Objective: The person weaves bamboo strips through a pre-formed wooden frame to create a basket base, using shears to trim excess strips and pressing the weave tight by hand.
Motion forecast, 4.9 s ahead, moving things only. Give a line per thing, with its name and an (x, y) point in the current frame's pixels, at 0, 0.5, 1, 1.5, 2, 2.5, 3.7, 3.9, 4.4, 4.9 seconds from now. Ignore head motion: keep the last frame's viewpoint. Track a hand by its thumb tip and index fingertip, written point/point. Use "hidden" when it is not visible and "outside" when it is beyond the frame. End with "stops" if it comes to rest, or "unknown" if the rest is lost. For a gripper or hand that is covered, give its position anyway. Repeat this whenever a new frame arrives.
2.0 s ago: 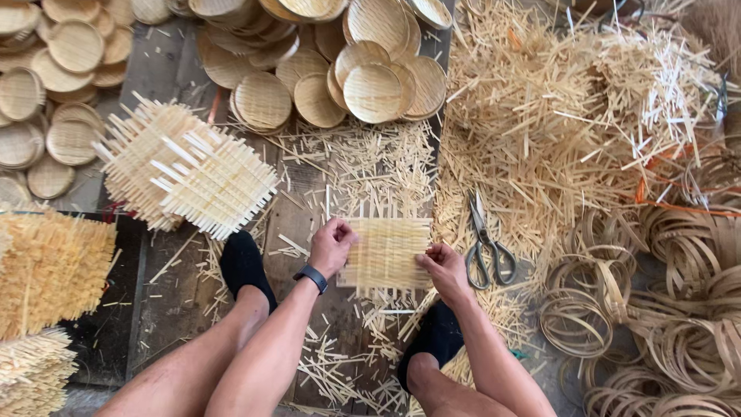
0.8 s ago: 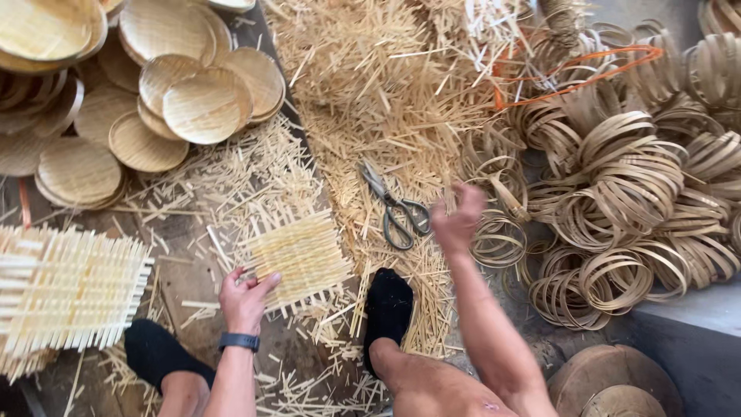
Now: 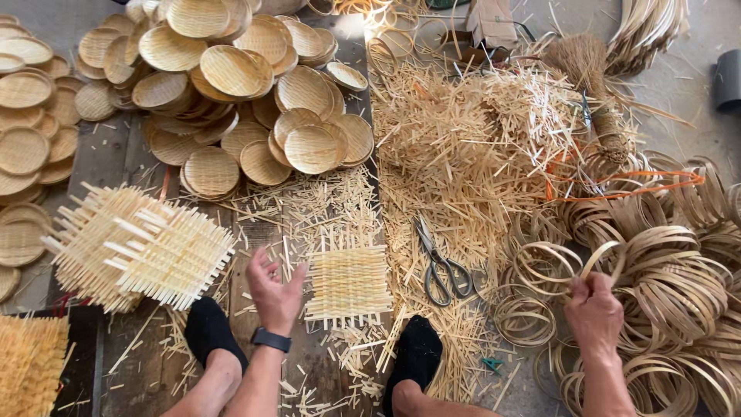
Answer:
thin bamboo hoop: (602, 266) (432, 313) (375, 330) (338, 282) (339, 280) (339, 279) (348, 275) (346, 278) (353, 280) (352, 279)
left hand: (306, 267)/(268, 249) (401, 274)/(405, 274) (320, 248)/(336, 293) (295, 241)/(306, 252) (324, 247)/(315, 262) (309, 241)/(309, 262) (322, 275)/(317, 269) (321, 277)/(317, 271) (327, 282)/(321, 276) (326, 276)/(322, 275)
right hand: (571, 280)/(574, 280) (419, 272)/(416, 263) (349, 284)/(347, 279) (372, 238)/(357, 249) (349, 243)/(367, 267) (362, 238)/(373, 262) (374, 270)/(377, 266) stops

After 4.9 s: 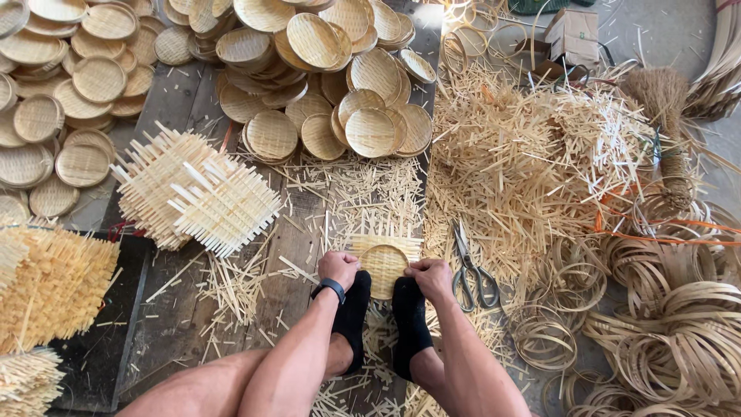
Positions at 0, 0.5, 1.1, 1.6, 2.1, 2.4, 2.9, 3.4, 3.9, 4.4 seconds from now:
square woven bamboo mat (basket base): (383, 266) (386, 261) (384, 254) (382, 253) (395, 235) (387, 252) (394, 227) (395, 235) (397, 238) (398, 241)
thin bamboo hoop: (383, 271) (386, 272) (385, 265) (383, 268) (388, 239) (377, 256) (382, 240) (387, 248) (390, 250) (392, 251)
round wooden mold with block handle: hidden hidden hidden hidden hidden (377, 257) (382, 241) (387, 249) (390, 251) (391, 253)
large metal shears: (470, 270) (470, 270) (470, 270) (470, 270) (470, 270) (470, 270) (463, 267) (439, 281) (433, 272) (433, 262)
left hand: (358, 263)/(355, 261) (383, 244)/(386, 238) (389, 237)/(385, 243) (383, 236)/(383, 238) (381, 251)/(382, 239) (376, 289)/(385, 280) (389, 256)/(390, 233) (401, 261)/(390, 236) (403, 265)/(396, 238) (394, 268)/(402, 243)
right hand: (407, 271)/(413, 267) (379, 287)/(374, 304) (394, 271)/(391, 284) (399, 247)/(405, 259) (497, 242)/(511, 252) (486, 279)/(492, 276) (461, 292)/(474, 288) (435, 295)/(457, 289) (431, 284)/(452, 285) (438, 276)/(458, 269)

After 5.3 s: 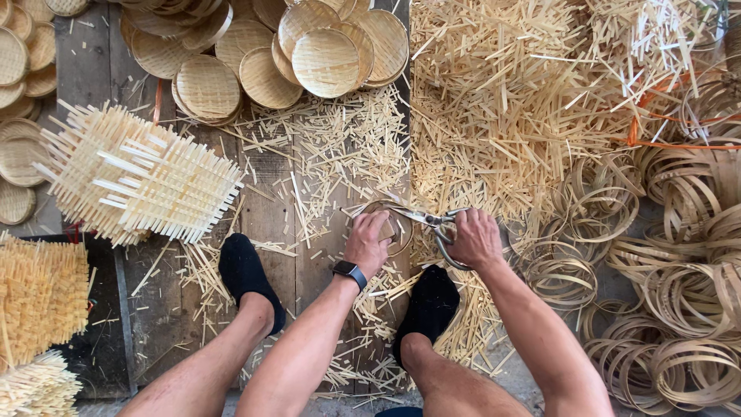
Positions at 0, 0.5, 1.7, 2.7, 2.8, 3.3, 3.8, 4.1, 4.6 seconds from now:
square woven bamboo mat (basket base): (383, 226) (378, 223) (376, 226) (380, 230) (379, 231) (389, 240) stops
round wooden mold with block handle: (382, 228) (378, 225) (377, 229) (380, 230) (379, 232) (391, 241) (389, 239) (385, 238) (390, 252)
large metal shears: (437, 222) (435, 222) (437, 225) (468, 211) stops
left hand: (385, 239)/(386, 213) (377, 238)/(390, 218) (386, 243)/(380, 215) (383, 233)/(370, 208) (366, 219)/(352, 203) (373, 231)/(366, 224) (364, 239)/(364, 234) (370, 250)/(375, 249) (385, 233)/(379, 222)
right hand: (449, 234)/(467, 222) (446, 232)/(463, 221) (442, 237)/(464, 223) (461, 232)/(487, 221) (455, 232)/(476, 215) (408, 225)/(410, 226) (410, 244)/(410, 248) (404, 245)/(406, 250) (386, 254)/(401, 242)

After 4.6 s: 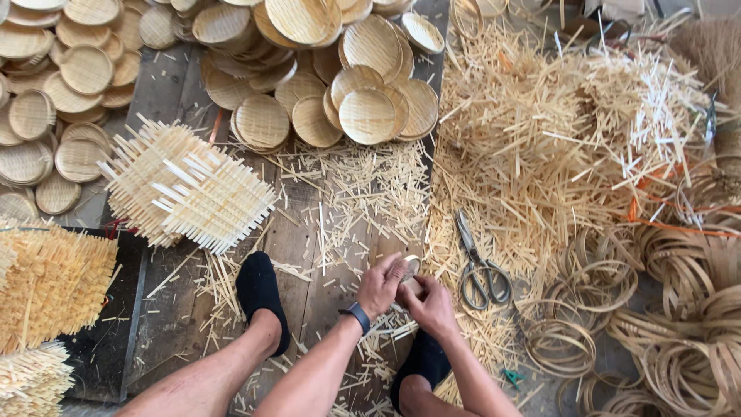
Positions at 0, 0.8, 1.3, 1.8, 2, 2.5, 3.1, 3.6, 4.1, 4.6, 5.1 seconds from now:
square woven bamboo mat (basket base): (406, 271) (298, 16) outside stops
thin bamboo hoop: (406, 271) (298, 16) outside stops
round wooden mold with block handle: (408, 285) (426, 284) (389, 269) (391, 264) (391, 265) (390, 261) hidden hidden hidden hidden hidden
square woven bamboo mat (basket base): (219, 202) (219, 202) (219, 202) (232, 197) (262, 194) (307, 199) (393, 255) (392, 253) (390, 251) (396, 262) (396, 262)
square woven bamboo mat: hidden hidden hidden hidden hidden (274, 196) (295, 211) stops
left hand: (405, 266)/(399, 257) (345, 177)/(354, 176) (358, 256)/(349, 244) (223, 228)/(219, 233) (248, 225)/(246, 226) (271, 212)/(270, 207) (368, 257)/(359, 242) (368, 257)/(355, 241) (367, 257)/(351, 238) (351, 248)/(324, 233) (387, 250)/(385, 246)
right hand: (403, 288)/(417, 280) (442, 284)/(429, 280) (405, 278)/(403, 282) (403, 281)/(400, 291) (402, 280)/(399, 291) (413, 270)/(410, 276) (419, 262)/(425, 254) (417, 263)/(427, 255) (415, 262)/(428, 255) (511, 288)/(521, 286) (532, 292)/(537, 293)

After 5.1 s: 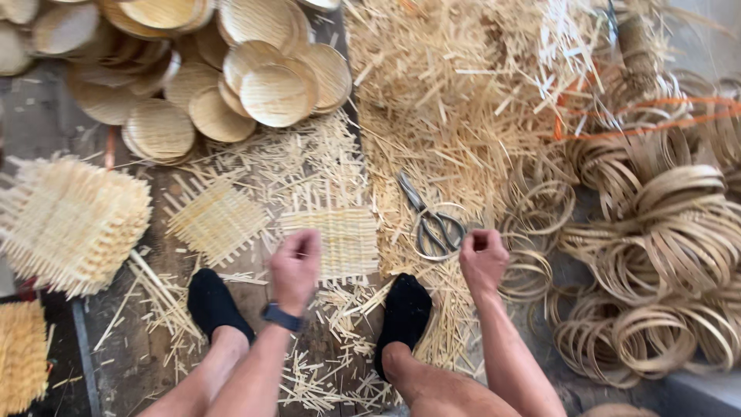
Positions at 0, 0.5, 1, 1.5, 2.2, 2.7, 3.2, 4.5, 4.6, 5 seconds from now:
thin bamboo hoop: (441, 232) (371, 285) (357, 320) (361, 305) (324, 262) (331, 257) (331, 245) (338, 242) stops
left hand: (315, 236)/(313, 232) (335, 240)/(348, 252) (318, 235)/(323, 276) (299, 232)/(317, 274) (283, 225)/(291, 240) (307, 226)/(304, 243) (305, 243)/(301, 236) (311, 239)/(304, 235) stops
right hand: (467, 235)/(472, 234) (382, 304)/(378, 276) (335, 283)/(332, 278) (329, 271)/(327, 264) (361, 216)/(350, 241) (354, 220)/(362, 244) (359, 237)/(363, 232) stops

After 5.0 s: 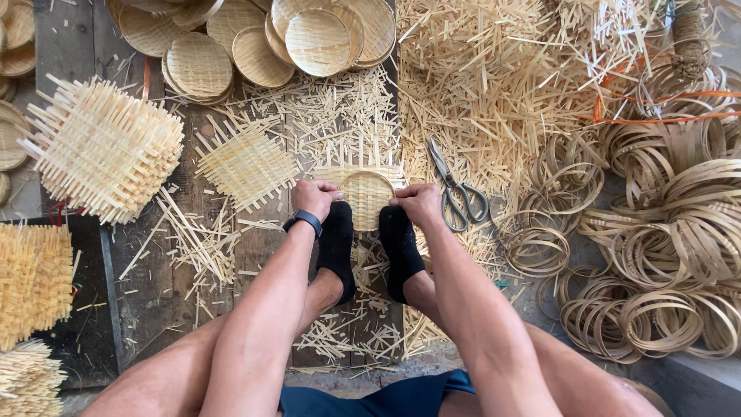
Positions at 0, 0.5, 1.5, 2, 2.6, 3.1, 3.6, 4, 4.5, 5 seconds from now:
round wooden mold with block handle: hidden hidden hidden hidden hidden (351, 211) (367, 191) (366, 197) (372, 196) (372, 199)
large metal shears: (455, 188) (455, 188) (455, 188) (455, 188) (455, 188) (455, 188) (447, 195) (441, 220) (429, 206) (439, 202)
square woven bamboo mat (basket base): (364, 197) (377, 186) (372, 176) (381, 188) (399, 194) (366, 222) (384, 178) (379, 184) stops
thin bamboo hoop: (367, 200) (373, 195) (367, 187) (371, 196) (384, 186) (351, 211) (367, 190) (366, 196) (372, 194) (372, 196)
left hand: (341, 195)/(334, 189) (378, 164)/(376, 166) (375, 160)/(370, 148) (357, 224)/(381, 159) (369, 194)/(374, 175) (348, 237)/(346, 224) (373, 210)/(375, 182) (376, 211)/(364, 179) (381, 209)/(369, 185) (377, 213)/(376, 187)
right hand: (393, 200)/(399, 194) (364, 219)/(359, 233) (402, 177)/(401, 186) (365, 219)/(360, 223) (387, 219)/(378, 231) (495, 207)/(501, 204) (453, 224)/(467, 208) (433, 234)/(452, 227) (439, 218)/(453, 210) (448, 213)/(464, 204)

